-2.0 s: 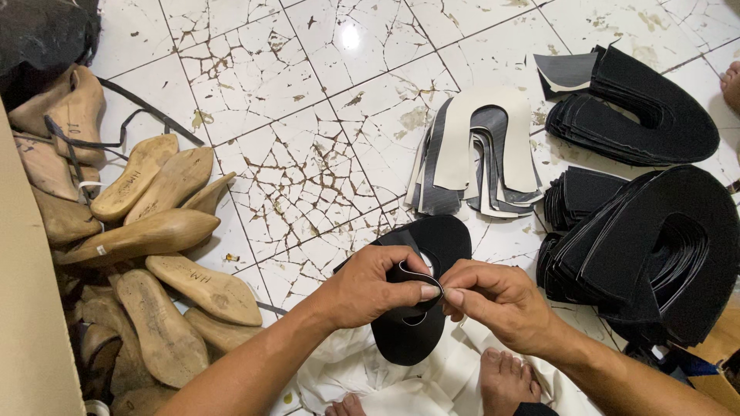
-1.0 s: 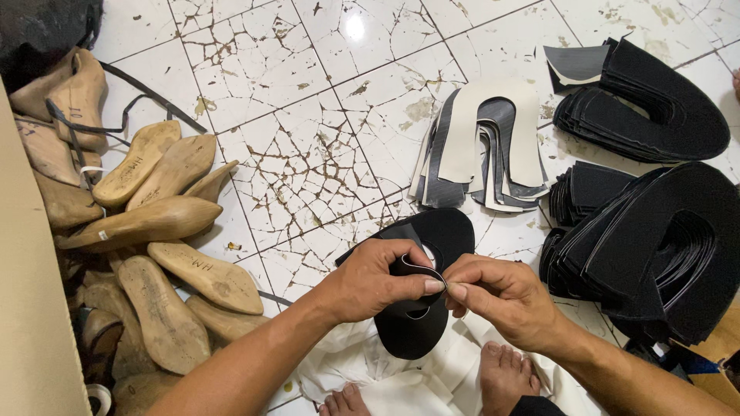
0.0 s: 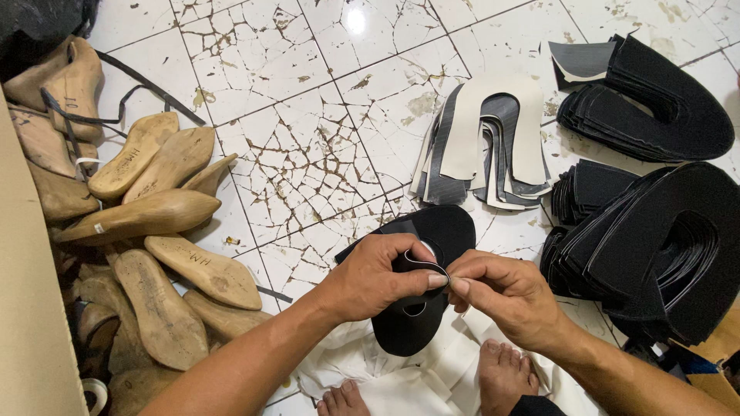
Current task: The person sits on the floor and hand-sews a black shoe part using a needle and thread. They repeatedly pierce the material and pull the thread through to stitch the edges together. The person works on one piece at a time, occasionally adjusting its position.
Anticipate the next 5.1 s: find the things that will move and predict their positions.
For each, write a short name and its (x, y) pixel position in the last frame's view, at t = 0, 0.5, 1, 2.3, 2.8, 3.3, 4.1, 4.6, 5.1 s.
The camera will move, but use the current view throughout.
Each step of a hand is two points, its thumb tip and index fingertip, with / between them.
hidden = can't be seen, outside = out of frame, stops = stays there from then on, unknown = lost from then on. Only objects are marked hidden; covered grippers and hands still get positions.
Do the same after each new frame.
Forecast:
black leather shoe upper: (410, 307) (414, 307) (410, 307) (403, 312) (411, 310) (411, 311) (426, 310) (427, 310) (419, 311)

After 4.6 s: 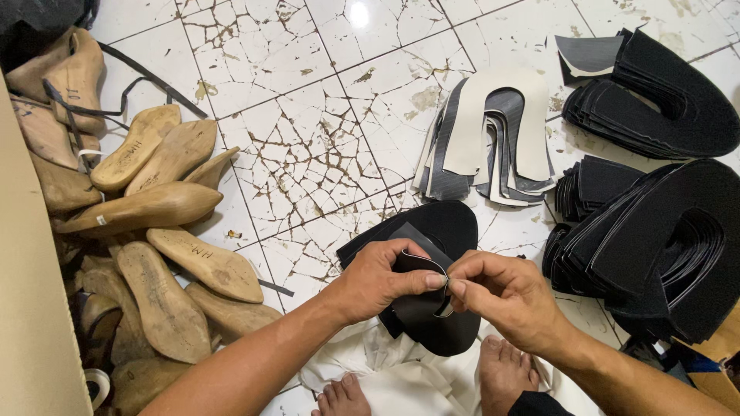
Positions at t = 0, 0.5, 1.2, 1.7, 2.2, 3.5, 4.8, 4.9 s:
black leather shoe upper: (428, 305) (421, 307) (421, 307) (420, 308) (427, 291) (424, 252) stops
left hand: (437, 282)/(430, 274) (440, 284)/(430, 273) (441, 290)/(433, 278) (444, 290)/(433, 278) (432, 268)/(416, 242) (437, 293)/(431, 293) (428, 299)/(426, 295) (425, 299)/(427, 295)
right hand: (458, 287)/(449, 292) (461, 288)/(453, 293) (466, 295)/(456, 297) (466, 296)/(457, 300) (473, 278)/(466, 283) (457, 294)/(455, 291) (455, 303)/(451, 299) (454, 300)/(451, 299)

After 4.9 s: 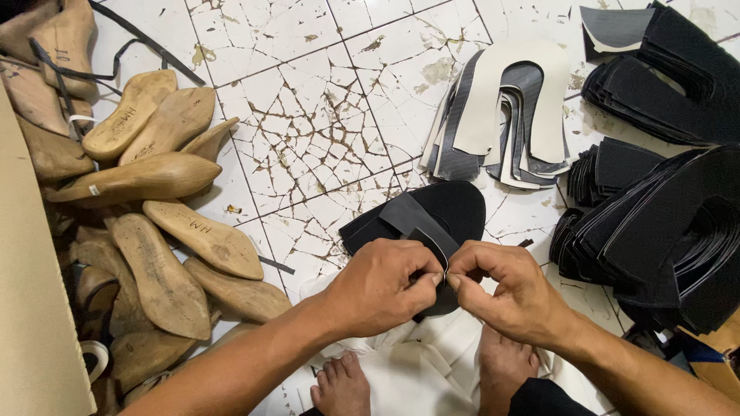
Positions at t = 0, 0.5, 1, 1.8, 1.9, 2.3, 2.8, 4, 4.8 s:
black leather shoe upper: (425, 235) (424, 234) (424, 234) (422, 233) (421, 233) (428, 273) (418, 285) (404, 311) (403, 315)
left hand: (431, 282)/(432, 278) (433, 281)/(430, 281) (431, 284)/(429, 283) (436, 276)/(433, 276) (435, 278)/(432, 278) (418, 258)/(401, 209) (419, 280)/(423, 270) (429, 300)/(428, 293) (426, 301)/(428, 296)
right hand: (459, 284)/(456, 282) (458, 286)/(454, 281) (458, 287)/(454, 284) (456, 276)/(449, 275) (454, 278)/(450, 276) (477, 270)/(466, 270) (457, 285)/(449, 289) (449, 296)/(440, 307) (448, 297)/(439, 308)

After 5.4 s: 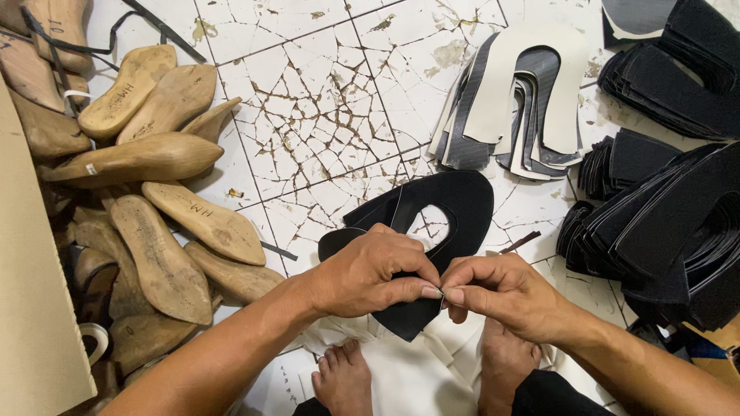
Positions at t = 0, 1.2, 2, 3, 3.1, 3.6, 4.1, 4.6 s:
black leather shoe upper: (407, 307) (413, 303) (414, 302) (424, 299) (423, 299) (431, 289) (403, 270) (361, 218)
left hand: (436, 298)/(433, 290) (431, 286)/(427, 281) (433, 283)/(425, 283) (438, 277)/(429, 274) (439, 278)/(429, 275) (443, 271)/(433, 243) (434, 278)/(441, 270) (422, 283)/(425, 273)
right hand: (454, 293)/(445, 304) (455, 286)/(446, 294) (454, 288)/(442, 288) (458, 275)/(449, 282) (459, 275)/(449, 282) (467, 273)/(461, 279) (457, 285)/(455, 284) (449, 286)/(438, 289)

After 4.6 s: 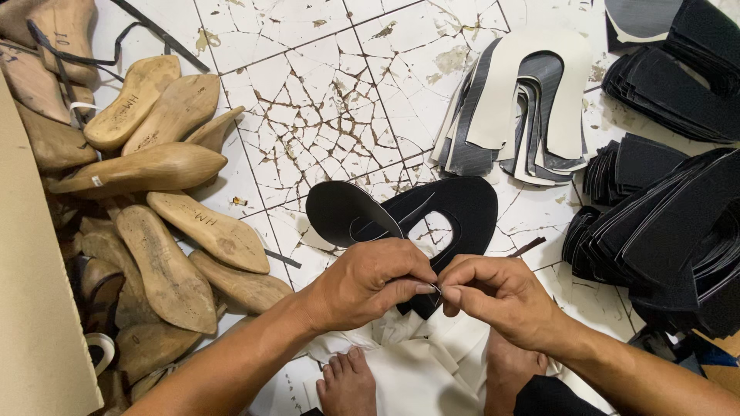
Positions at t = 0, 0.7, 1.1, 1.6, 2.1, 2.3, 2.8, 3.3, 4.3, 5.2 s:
black leather shoe upper: (364, 226) (361, 233) (360, 234) (361, 232) (360, 227) (361, 226) (369, 229) (380, 232) (376, 229) (398, 233)
left hand: (425, 292)/(428, 282) (428, 296)/(432, 284) (432, 299)/(432, 289) (432, 298)/(432, 289) (433, 294)/(430, 283) (432, 288)/(430, 280) (433, 286)/(429, 282) (434, 279)/(432, 282) (437, 276)/(436, 276) (441, 274)/(439, 272)
right hand: (453, 293)/(442, 297) (454, 297)/(443, 299) (455, 297)/(444, 300) (454, 298)/(444, 301) (455, 293)/(444, 295) (457, 290)/(445, 292) (456, 287)/(446, 291) (455, 281)/(445, 288) (457, 279)/(449, 286) (456, 274)/(454, 275)

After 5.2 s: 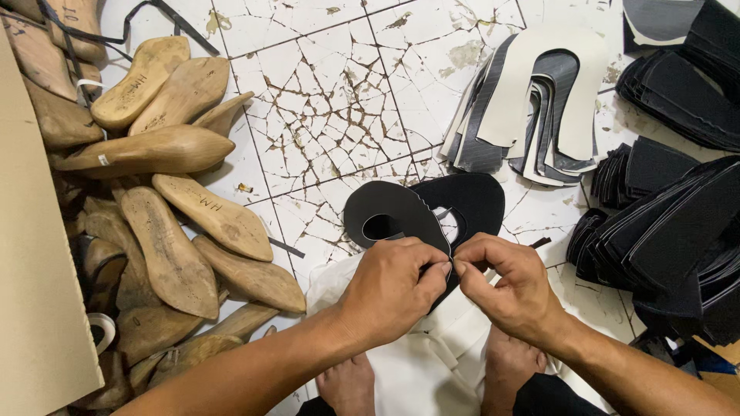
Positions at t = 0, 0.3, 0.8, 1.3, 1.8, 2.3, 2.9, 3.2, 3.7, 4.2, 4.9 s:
left hand: (447, 269)/(445, 267) (448, 267)/(441, 269) (445, 272)/(434, 280) (443, 271)/(437, 276) (443, 272)/(436, 279) (445, 272)/(440, 273) (441, 272)/(439, 279) (442, 270)/(437, 273) (439, 269)/(428, 268) (440, 275)/(432, 275) (439, 283)/(430, 284)

